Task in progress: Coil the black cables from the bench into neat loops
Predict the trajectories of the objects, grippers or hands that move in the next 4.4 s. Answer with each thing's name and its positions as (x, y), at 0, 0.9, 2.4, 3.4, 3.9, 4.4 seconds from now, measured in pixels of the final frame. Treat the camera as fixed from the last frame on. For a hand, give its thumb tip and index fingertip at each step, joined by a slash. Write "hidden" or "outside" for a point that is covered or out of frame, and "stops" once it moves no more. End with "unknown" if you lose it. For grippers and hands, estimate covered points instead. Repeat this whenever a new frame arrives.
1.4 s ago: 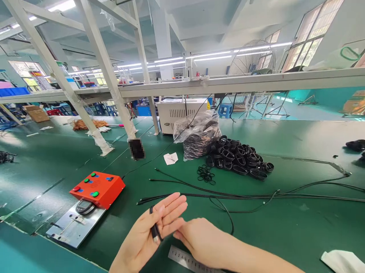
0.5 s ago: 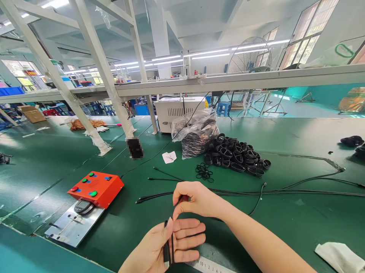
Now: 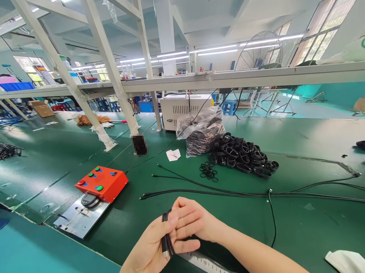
black cable: (167, 237) (166, 232) (149, 222) (147, 215) (176, 230) (164, 223)
left hand: (177, 217)/(189, 206) (169, 209)/(181, 196) (157, 219)/(159, 189) (140, 197)/(150, 180) (186, 230)/(191, 209) (170, 213)/(178, 203)
right hand: (174, 217)/(175, 217) (189, 257)/(180, 249) (192, 261)/(204, 262) (201, 233)/(204, 242) (197, 232)/(211, 244) (178, 218)/(173, 230)

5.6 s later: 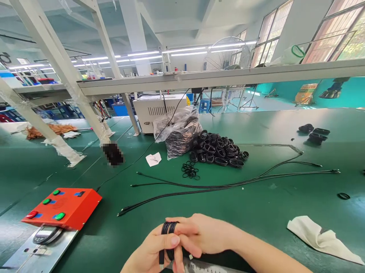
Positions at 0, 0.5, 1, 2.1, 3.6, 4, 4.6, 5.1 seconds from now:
black cable: (168, 234) (174, 238) (178, 262) (182, 206) (178, 195) (184, 210) stops
left hand: (180, 232)/(195, 231) (185, 247)/(194, 261) (178, 248)/outside (197, 201)/(196, 210) (184, 190)/(189, 193) (188, 204)/(188, 216) (188, 202)/(187, 207) (188, 198)/(183, 195)
right hand: (182, 236)/(175, 242) (187, 237)/(178, 233) (179, 271)/(189, 257) (184, 189)/(186, 200) (178, 204)/(180, 196) (186, 198)/(190, 206) (186, 198)/(190, 206) (192, 206)/(192, 208)

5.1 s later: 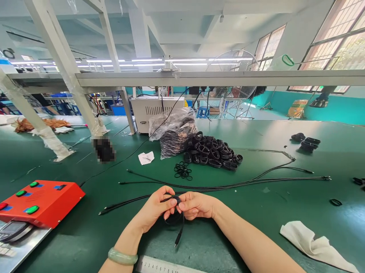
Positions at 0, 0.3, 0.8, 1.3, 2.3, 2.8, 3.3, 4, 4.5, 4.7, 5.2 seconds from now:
black cable: (174, 210) (173, 206) (167, 202) (167, 194) (202, 173) (217, 209) (218, 202) (220, 192) (227, 202) (238, 201) (240, 205)
white cloth: (309, 242) (309, 242) (309, 242) (309, 242) (309, 242) (309, 242) (309, 242) (266, 215) (259, 81) (228, 56) hidden
left hand: (178, 196)/(174, 193) (171, 185)/(173, 192) (162, 183)/(166, 184) (163, 180)/(166, 180) (154, 187)/(156, 172) (168, 213)/(173, 199) (165, 194)/(168, 187) (164, 185)/(169, 177) (164, 185)/(168, 180) (164, 185)/(168, 181) (175, 199)/(185, 204)
right hand: (181, 204)/(181, 208) (182, 199)/(183, 204) (172, 210)/(172, 206) (172, 196)/(170, 189) unknown

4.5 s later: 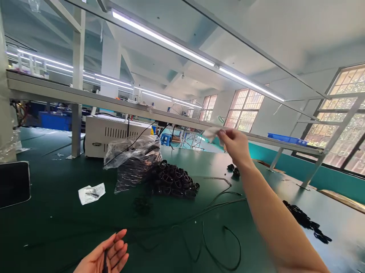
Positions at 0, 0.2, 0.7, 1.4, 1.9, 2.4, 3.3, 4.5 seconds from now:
black cable: (191, 243) (201, 239) (205, 243) (210, 253) (210, 252) (210, 253) (208, 243) (191, 259)
white cloth: (212, 133) (192, 112) hidden hidden hidden hidden hidden hidden
left hand: (116, 237)/(122, 227) (115, 236)/(122, 228) (133, 256)/(146, 261) outside outside/(168, 272) outside/(145, 229) outside/(159, 258) (126, 258)/(138, 219)
right hand: (220, 130)/(220, 134) (201, 108)/(202, 109) (163, 240)/(156, 230) (134, 243)/(146, 255) (132, 247)/(141, 263) unknown

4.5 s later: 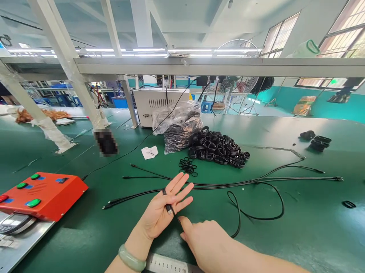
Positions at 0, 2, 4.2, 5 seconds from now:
black cable: (234, 212) outside outside outside
left hand: (175, 196)/(181, 173) (157, 243)/(162, 213) unknown
right hand: (191, 239)/(186, 232) outside (175, 251)/(185, 262) outside

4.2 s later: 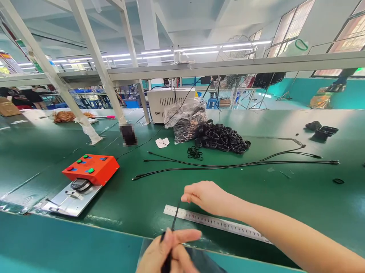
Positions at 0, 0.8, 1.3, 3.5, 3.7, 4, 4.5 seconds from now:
black cable: (168, 246) (165, 232) (159, 232) (170, 215) (172, 214) (173, 214) (170, 214)
right hand: (185, 199)/(192, 206) (189, 253)/(198, 254) (170, 224)/(175, 240) (175, 212)/(181, 217) (173, 203)/(178, 216) (171, 207)/(175, 221) (172, 209)/(175, 226)

